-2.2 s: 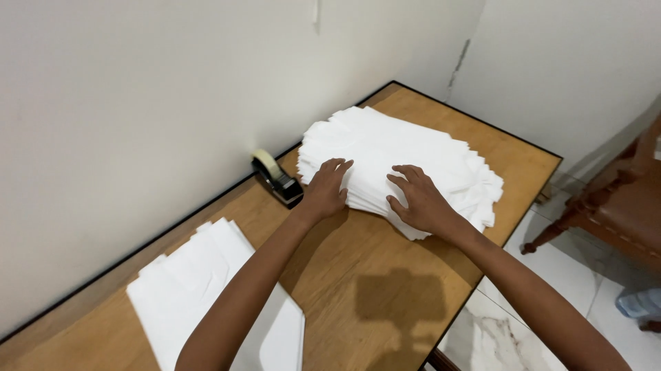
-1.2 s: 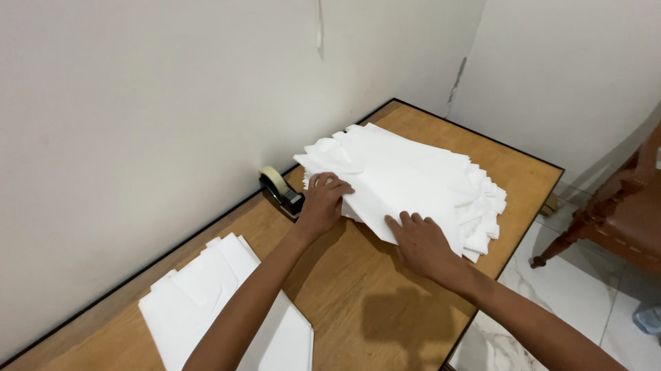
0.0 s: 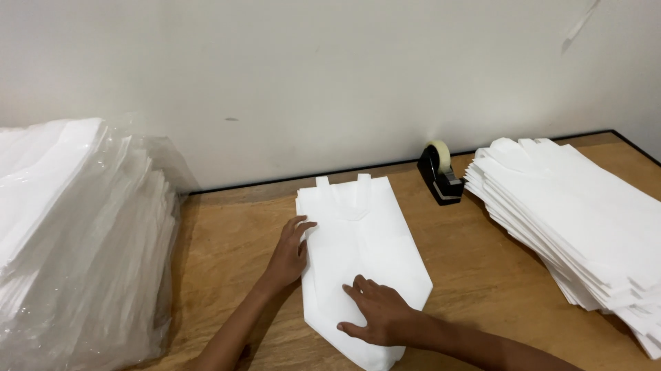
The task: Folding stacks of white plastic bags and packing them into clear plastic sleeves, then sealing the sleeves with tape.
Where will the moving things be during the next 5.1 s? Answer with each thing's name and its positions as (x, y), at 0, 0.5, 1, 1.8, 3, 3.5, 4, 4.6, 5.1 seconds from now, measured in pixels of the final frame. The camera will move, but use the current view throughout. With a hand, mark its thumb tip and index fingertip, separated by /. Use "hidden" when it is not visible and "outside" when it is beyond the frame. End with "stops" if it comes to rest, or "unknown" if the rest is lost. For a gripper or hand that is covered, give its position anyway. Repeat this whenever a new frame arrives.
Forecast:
bunch of white bags: (587, 206) (587, 206) (587, 206) (587, 206) (587, 206) (587, 206) (581, 218) (506, 212) (387, 221)
left hand: (304, 242)/(316, 225) (325, 270)/(295, 247) (318, 275)/(303, 249) (319, 276)/(304, 250) (476, 211)/(490, 198) (500, 216)/(538, 194) (500, 212)/(519, 212) (462, 172)/(478, 175) (358, 184)/(371, 185)
right hand: (340, 326)/(346, 286) (403, 247)/(403, 226) (395, 257)/(400, 233) (395, 262)/(404, 232) (500, 237)/(496, 217) (569, 260)/(582, 233) (559, 273)/(567, 253) (482, 248)/(480, 233) (377, 256)/(380, 243)

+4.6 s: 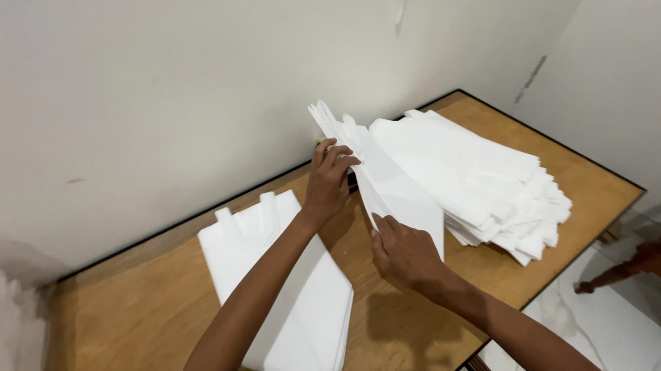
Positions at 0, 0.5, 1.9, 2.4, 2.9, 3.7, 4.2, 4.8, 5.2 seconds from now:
bunch of white bags: (390, 191) (288, 237) (279, 289) (280, 289) (280, 290) (278, 290) (277, 276) stops
left hand: (344, 166)/(357, 165) (250, 209)/(262, 206) (228, 313)/(207, 293) (238, 318)/(215, 296) (240, 320)/(213, 297) (240, 322)/(211, 301) (275, 242)/(285, 228) (377, 191)/(389, 176) (404, 199)/(426, 178)
right hand: (376, 233)/(374, 219) (283, 279)/(286, 263) (310, 270)/(315, 240) (306, 263)/(311, 239) (307, 262)/(314, 236) (307, 258)/(312, 237) (326, 254)/(323, 235) (401, 215)/(394, 199) (451, 228)/(453, 195)

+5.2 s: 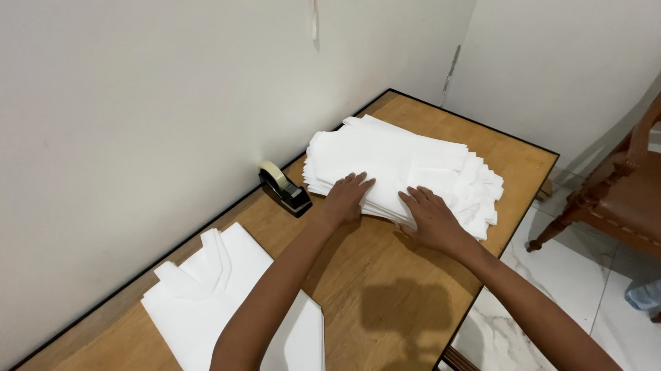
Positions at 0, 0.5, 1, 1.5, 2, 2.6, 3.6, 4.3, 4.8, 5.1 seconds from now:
bunch of white bags: (390, 165) (382, 174) (330, 192) (190, 273) (208, 325) (224, 323) (242, 328) (234, 302) stops
left hand: (356, 208)/(373, 183) (358, 208)/(367, 195) (323, 217)/(336, 207) (206, 251)/(216, 239) (233, 329)/(224, 313) (158, 336)/(152, 335) (214, 367)/(179, 350) (262, 241)/(259, 229) (349, 206)/(358, 173) (348, 212)/(364, 178)
right hand: (403, 228)/(399, 196) (409, 231)/(402, 208) (390, 215)/(375, 201) (278, 209)/(256, 203) (294, 269)/(273, 265) (285, 256)/(297, 225) (239, 266)/(240, 238) (306, 223)/(299, 198) (397, 204)/(402, 177) (404, 223)/(422, 189)

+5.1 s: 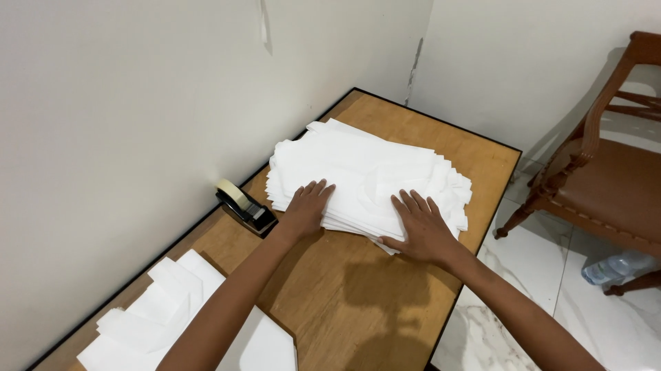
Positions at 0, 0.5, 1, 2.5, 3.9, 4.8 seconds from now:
bunch of white bags: (357, 175) (355, 191) (248, 207) (183, 365) outside (194, 354)
left hand: (319, 227)/(333, 189) (319, 216)/(332, 208) (244, 231)/(258, 220) outside outside/(155, 354) (330, 227)/(335, 189)
right hand: (378, 240)/(394, 201) (398, 253)/(395, 221) (350, 257)/(326, 228) (179, 248)/(163, 247) (235, 292)/(234, 268) (371, 222)/(382, 198)

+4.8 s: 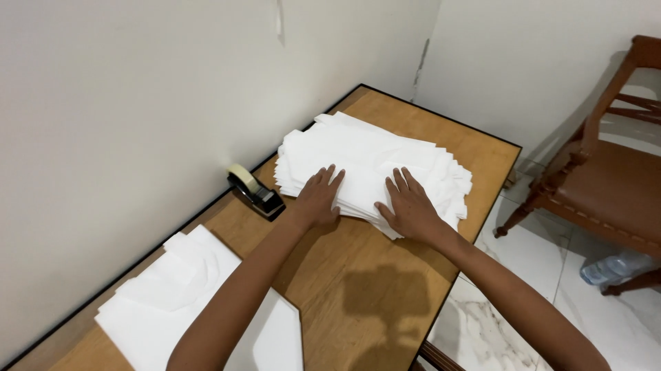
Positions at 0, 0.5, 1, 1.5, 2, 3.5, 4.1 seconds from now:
bunch of white bags: (364, 168) (365, 175) (275, 179) (184, 315) (215, 324) (219, 331) (219, 329)
left hand: (337, 209)/(343, 174) (331, 209)/(343, 194) (278, 199)/(290, 185) (197, 355)/(201, 331) (135, 364)/(112, 344) outside outside
right hand: (377, 203)/(387, 182) (396, 236)/(396, 202) (374, 222)/(355, 192) (284, 289)/(246, 276) (269, 262)/(271, 241) (188, 264)/(173, 238) (240, 279)/(236, 262)

